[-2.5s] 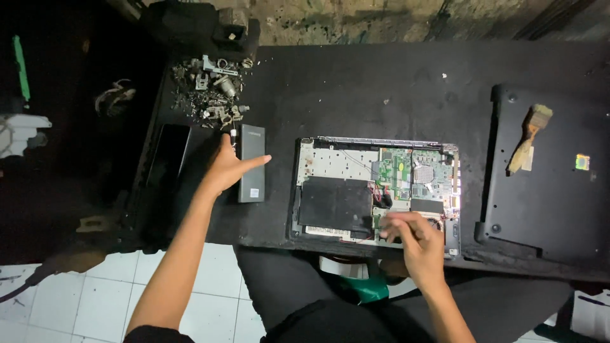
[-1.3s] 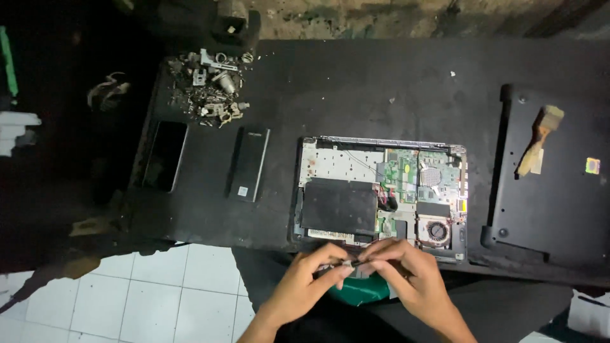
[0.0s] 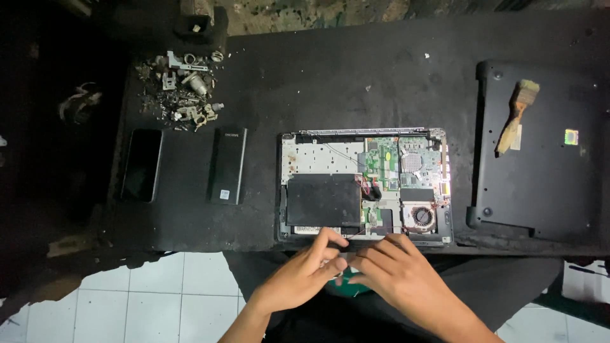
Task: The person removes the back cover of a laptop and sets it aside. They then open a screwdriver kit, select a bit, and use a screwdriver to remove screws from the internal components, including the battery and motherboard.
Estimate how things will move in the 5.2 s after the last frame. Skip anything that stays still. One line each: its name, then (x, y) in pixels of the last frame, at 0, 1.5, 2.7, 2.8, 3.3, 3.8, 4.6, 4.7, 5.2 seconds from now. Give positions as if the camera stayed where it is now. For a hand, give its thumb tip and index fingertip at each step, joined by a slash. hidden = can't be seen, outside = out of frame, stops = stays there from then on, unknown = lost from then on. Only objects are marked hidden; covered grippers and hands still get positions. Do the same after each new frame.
black and silver screwdriver: (345, 264) (440, 126) (427, 150) stops
flat black laptop battery with red wires: (323, 200) (323, 200) (323, 200) (323, 200) (323, 200) (323, 200) (328, 198) (328, 198) (294, 94)
left hand: (345, 256)/(347, 248) (389, 183)/(392, 157) (352, 176)/(365, 164) (350, 178)/(364, 166) (351, 179)/(369, 169) (352, 179)/(367, 170) (334, 178)/(330, 176) (333, 182)/(332, 181) (271, 85)/(266, 77)
right hand: (353, 278)/(356, 268) (429, 136)/(465, 109) (376, 188)/(384, 185) (374, 189)/(380, 185) (375, 190)/(380, 185) (377, 187)/(379, 185) (383, 181)/(383, 182) (389, 179)/(388, 181) (392, 181)/(390, 182)

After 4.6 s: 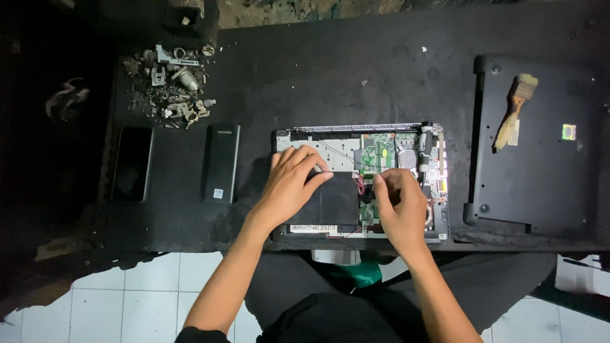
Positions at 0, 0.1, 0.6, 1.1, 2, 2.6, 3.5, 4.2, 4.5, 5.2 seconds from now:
black and silver screwdriver: (425, 147) (425, 147) (425, 147) (425, 147) (447, 121) (435, 130) (420, 133) stops
flat black laptop battery with red wires: (324, 199) (324, 200) (289, 91) (278, 79) (283, 83) stops
left hand: (330, 177)/(326, 174) (329, 181)/(328, 180) (265, 81)/(260, 72) (278, 74)/(255, 64) (364, 187)/(368, 158) (365, 183)/(369, 157) stops
right hand: (379, 179)/(380, 180) (386, 177)/(385, 179) (389, 179)/(387, 180) (390, 181)/(388, 182) (427, 136)/(482, 101) (422, 142)/(459, 117) (409, 144)/(440, 118) (406, 142)/(439, 115) (401, 143)/(436, 118) (403, 141)/(441, 119)

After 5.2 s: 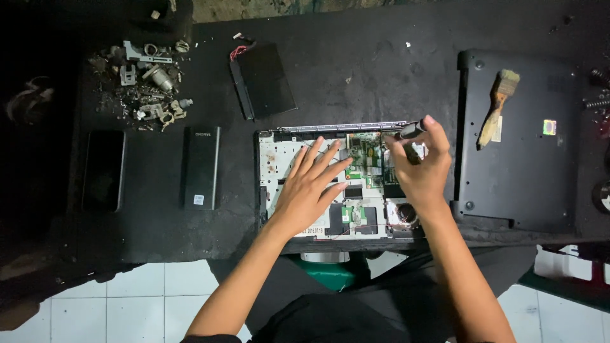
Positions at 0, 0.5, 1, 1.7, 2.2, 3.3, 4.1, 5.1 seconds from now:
black and silver screwdriver: (408, 131) (406, 134) (408, 134) (409, 132) (414, 131) (434, 162) (415, 167) (443, 166)
left hand: (348, 184)/(352, 161) (348, 184)/(353, 161) (348, 184)/(353, 161) (348, 184)/(352, 161) (347, 185)/(352, 161) (364, 184)/(371, 181) (263, 90)/(264, 82) (386, 193)/(396, 162)
right hand: (388, 140)/(426, 118) (388, 142)/(425, 120) (389, 141)/(427, 119) (388, 140)/(426, 117) (398, 138)/(440, 116) (411, 164)/(487, 149) (397, 179)/(443, 149) (428, 170)/(476, 153)

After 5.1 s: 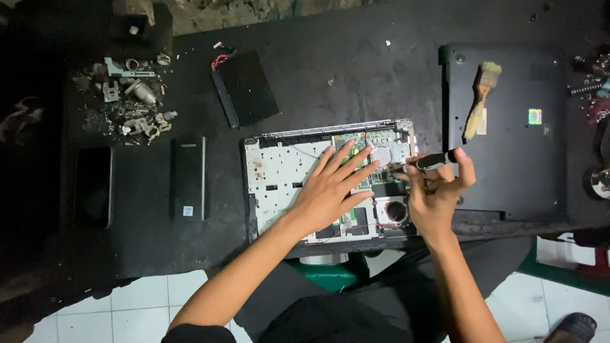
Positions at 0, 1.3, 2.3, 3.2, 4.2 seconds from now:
black and silver screwdriver: (427, 162) (417, 168) (414, 170) (419, 168) (424, 166)
right hand: (414, 167)/(458, 147) (405, 177)/(438, 164) (396, 170)/(437, 159) (397, 171)/(442, 159) (399, 172)/(447, 158)

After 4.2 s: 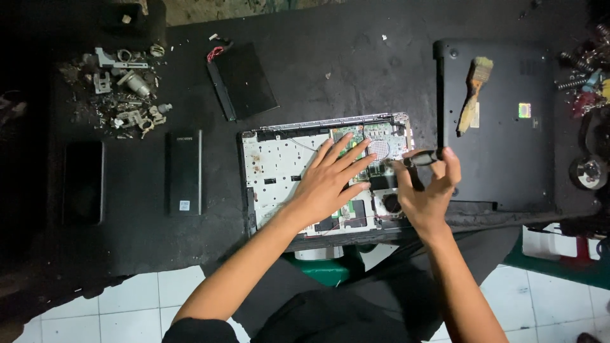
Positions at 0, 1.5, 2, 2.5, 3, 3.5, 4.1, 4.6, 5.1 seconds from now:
black and silver screwdriver: (420, 158) (387, 151) (438, 193) (441, 176) (390, 149) (393, 155) (392, 148) (405, 88) (436, 201)
small silver heatsink plate: (378, 150) (378, 150) (378, 150) (378, 150) (377, 147) (377, 153) (378, 152) (382, 107) (380, 101)
left hand: (368, 185)/(376, 156) (318, 158)/(326, 160) (252, 97)/(247, 97) (275, 138)/(270, 143) (299, 208)/(296, 217) (277, 206)/(293, 207) (342, 171)/(345, 147) (300, 169)/(307, 153) (372, 190)/(381, 184)
right hand: (396, 165)/(444, 149) (365, 154)/(422, 142) (413, 197)/(471, 183) (431, 181)/(439, 151) (377, 159)/(394, 141) (376, 162)/(391, 151) (376, 161)/(381, 150) (380, 96)/(396, 94) (443, 176)/(427, 164)

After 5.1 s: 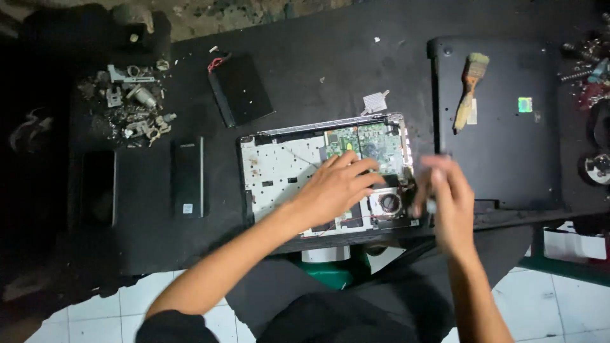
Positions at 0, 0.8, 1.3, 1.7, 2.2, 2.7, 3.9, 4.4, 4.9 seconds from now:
black and silver screwdriver: (432, 200) (446, 256) (443, 253) (444, 253) (445, 253) (444, 251) (433, 249) (407, 207) (416, 203)
thin black antenna cable: (309, 161) (305, 163) (301, 161) (301, 159) hidden hidden (318, 93) stops
left hand: (367, 190)/(375, 184) (341, 174)/(360, 174) (349, 174)/(352, 182) (354, 177)/(352, 181) (359, 167)/(352, 173) (364, 19)/(359, 25) (286, 214)/(286, 185) (289, 219)/(284, 191) (288, 220)/(285, 192)
right hand: (438, 175)/(422, 163) (438, 263)/(425, 254) (436, 261)/(422, 252) (436, 261)/(423, 252) (436, 261)/(424, 251) (437, 261)/(424, 252) (419, 247)/(426, 223) (389, 201)/(410, 188) (395, 201)/(416, 185)

